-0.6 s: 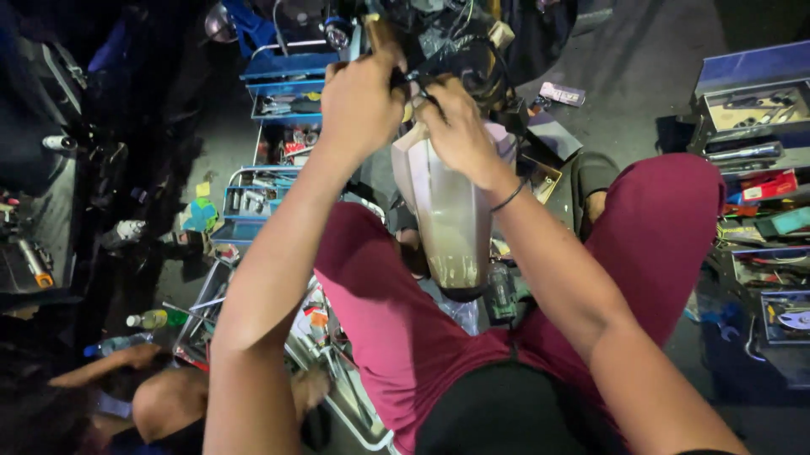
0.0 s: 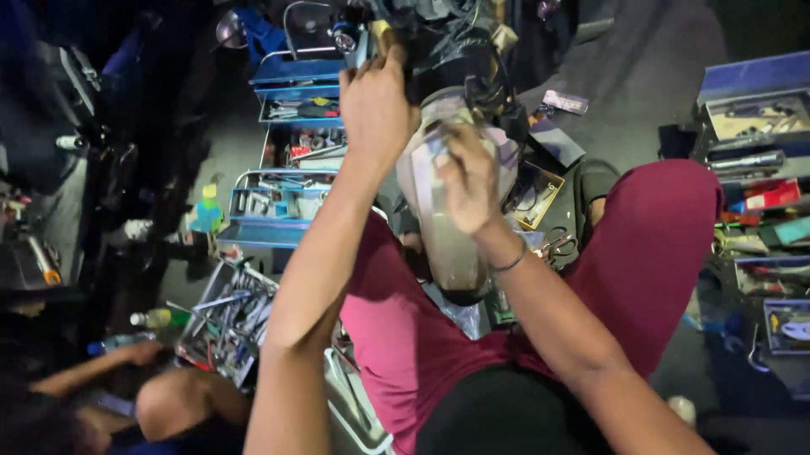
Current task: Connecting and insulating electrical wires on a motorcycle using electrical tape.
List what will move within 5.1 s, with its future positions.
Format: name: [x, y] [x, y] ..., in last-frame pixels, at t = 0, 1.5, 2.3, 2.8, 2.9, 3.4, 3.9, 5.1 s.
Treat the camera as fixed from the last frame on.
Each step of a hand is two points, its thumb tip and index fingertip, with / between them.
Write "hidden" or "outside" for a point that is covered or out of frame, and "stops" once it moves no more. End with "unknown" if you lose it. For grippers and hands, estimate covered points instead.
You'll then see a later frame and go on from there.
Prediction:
roll of black electrical tape: [438, 136] [494, 101] [488, 103] [486, 105] [486, 107] [484, 108] [487, 111] [475, 119]
left hand: [399, 105]/[398, 55] [478, 108]/[474, 106] [473, 115]/[474, 104] [472, 118]/[470, 114] [471, 122]/[469, 118] [470, 123]/[470, 121] [459, 130]/[465, 119] [462, 136]/[436, 93]
right hand: [443, 155]/[431, 148] [486, 127]/[489, 133] [479, 129]/[479, 131] [481, 132]/[479, 136] [477, 131]/[477, 132] [478, 131]/[472, 125] [476, 137]/[478, 129] [469, 146]/[469, 135]

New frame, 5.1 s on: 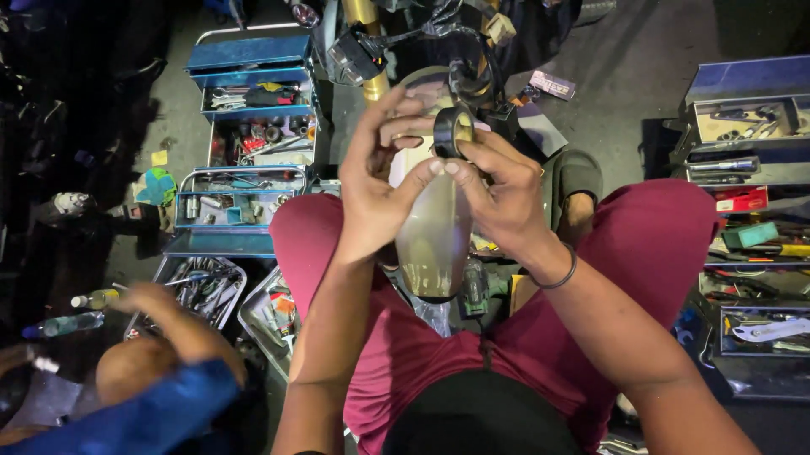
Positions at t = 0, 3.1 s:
left hand: [436, 151]/[408, 100] outside
right hand: [445, 161]/[446, 147] [447, 28]/[478, 4]

